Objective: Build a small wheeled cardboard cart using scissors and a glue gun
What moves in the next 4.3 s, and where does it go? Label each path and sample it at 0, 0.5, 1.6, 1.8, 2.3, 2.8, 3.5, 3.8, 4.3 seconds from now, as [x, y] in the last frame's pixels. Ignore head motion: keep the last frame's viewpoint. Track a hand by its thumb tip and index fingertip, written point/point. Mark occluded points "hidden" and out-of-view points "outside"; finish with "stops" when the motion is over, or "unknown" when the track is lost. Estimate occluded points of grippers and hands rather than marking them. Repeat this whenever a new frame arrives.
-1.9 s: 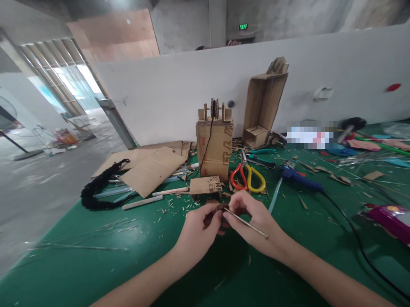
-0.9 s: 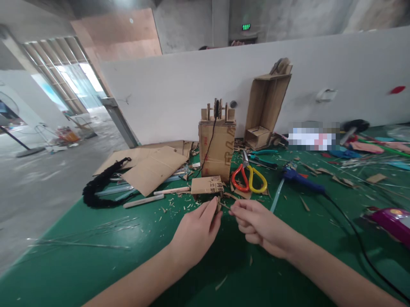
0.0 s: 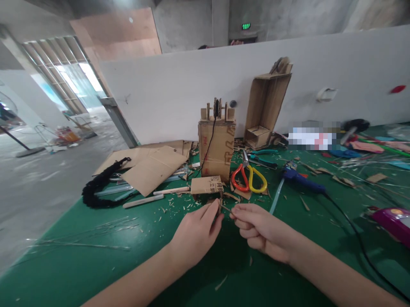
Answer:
right hand: [229, 208]/[237, 215] [234, 213]/[235, 222] [230, 211]/[240, 216] [229, 205]/[240, 214] [228, 209]/[234, 214] [232, 209]/[233, 223] [236, 205]/[233, 211] [235, 207]/[231, 212] [230, 209]/[232, 215]

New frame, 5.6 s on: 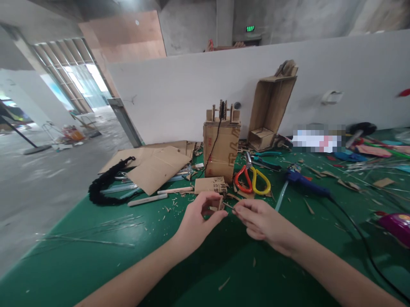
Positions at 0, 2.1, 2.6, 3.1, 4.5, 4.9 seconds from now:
thin metal awl: [231, 207] [250, 204] stops
left hand: [225, 211]/[221, 198] [170, 166]/[175, 166] [174, 163]/[176, 165] [179, 154]/[180, 154] [206, 201]/[204, 192] [207, 201]/[205, 193]

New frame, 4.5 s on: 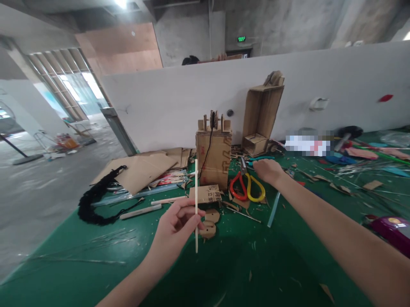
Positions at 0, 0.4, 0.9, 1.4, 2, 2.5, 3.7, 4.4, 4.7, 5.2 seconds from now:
long wooden stick: [196, 206] [195, 210] [200, 217] [192, 209] [203, 163] [213, 180] [219, 189] [219, 192] stops
teal-handled cutting pliers: [252, 162] [252, 163] [264, 148] [266, 160] [238, 194] [243, 194] [238, 204] stops
left hand: [199, 213]/[197, 203] [200, 214]/[198, 204] [205, 219]/[202, 211] [196, 213]/[200, 209] [202, 176]/[204, 179] [206, 191]/[210, 196] [208, 199]/[215, 200] [205, 202]/[214, 201] stops
right hand: [253, 173]/[254, 167] [253, 171]/[254, 165] [268, 155]/[266, 152] [264, 162]/[260, 171] [237, 204]/[228, 183] [240, 202]/[230, 183] [232, 207]/[229, 188] [229, 208]/[229, 190] stops

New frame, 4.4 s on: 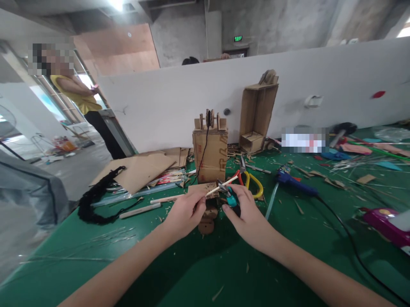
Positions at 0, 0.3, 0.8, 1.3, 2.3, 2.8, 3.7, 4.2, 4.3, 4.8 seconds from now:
long wooden stick: [217, 188] [216, 189] [217, 190] [218, 193] [203, 193] [205, 189] [205, 187] [200, 183] [198, 180] [179, 162]
teal-handled cutting pliers: [230, 198] [231, 198] [231, 199] [231, 203] [226, 207] [226, 216] [228, 217] [229, 211] [231, 206] [251, 188]
left hand: [203, 199]/[212, 198] [203, 200]/[212, 197] [203, 201]/[211, 196] [203, 203]/[210, 197] [193, 211]/[203, 189] [203, 184]/[203, 189] [203, 183]/[203, 189] [195, 182]/[195, 182] [190, 180]/[191, 179] [171, 164]/[166, 163]
right hand: [226, 204]/[226, 187] [226, 204]/[225, 187] [226, 204]/[226, 188] [226, 207]/[226, 191] [209, 212]/[214, 216] [213, 212]/[217, 226] [214, 209]/[219, 224] [222, 205]/[216, 213] [224, 203]/[217, 208] [242, 183]/[239, 185]

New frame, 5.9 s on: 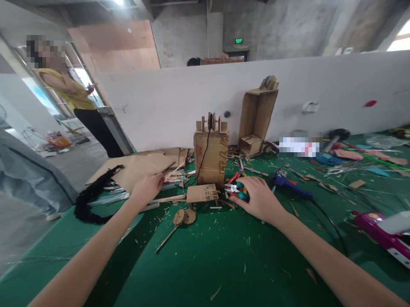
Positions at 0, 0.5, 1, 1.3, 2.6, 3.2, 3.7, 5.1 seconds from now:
round cardboard wheel: [190, 217] [190, 217] [190, 217] [190, 217] [190, 217] [218, 224] stops
teal-handled cutting pliers: [240, 193] [238, 193] [237, 191] [238, 189] [244, 174] stops
short wooden axle piece: [215, 208] [215, 208] [215, 208] [215, 208] hidden [230, 193] [222, 208] [222, 213]
left hand: [162, 180]/[164, 181] [159, 181]/[159, 182] [213, 222]/[207, 221] [206, 222]/[214, 213] [182, 228]/[183, 213] [220, 233]/[215, 216] [216, 215]/[219, 216] [224, 215]/[225, 211]
right hand: [234, 196]/[234, 184] [234, 197]/[235, 184] [235, 195]/[235, 176] [234, 193]/[236, 181] [226, 209]/[218, 212] [233, 192]/[239, 194] [222, 212]/[226, 215] [271, 178]/[265, 169]

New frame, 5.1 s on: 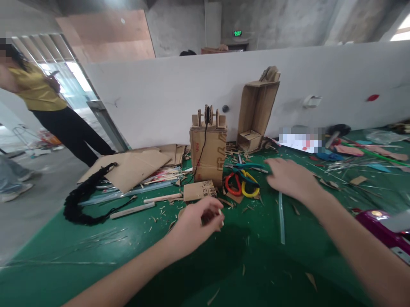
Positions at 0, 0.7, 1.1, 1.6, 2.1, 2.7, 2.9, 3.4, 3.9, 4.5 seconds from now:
short wooden axle piece: [220, 212] [200, 179] [206, 184] [207, 186] [211, 190] [210, 187] [210, 188] [209, 186] [212, 205] [211, 217]
blue hot glue gun: hidden [304, 170] [260, 200] [260, 202] [257, 205] [254, 208] [254, 208] [257, 195] [252, 210] [250, 214]
left hand: [223, 216]/[223, 211] [197, 178]/[195, 177] [202, 182]/[200, 184] [203, 184]/[202, 186] [207, 190]/[206, 191] [208, 189]/[206, 192] [207, 189]/[206, 192] [206, 188]/[201, 189] [208, 203]/[212, 203] [210, 212]/[213, 211]
right hand: [271, 175]/[266, 166] [276, 175]/[274, 178] [241, 210]/[244, 219] [240, 211]/[244, 220] unknown

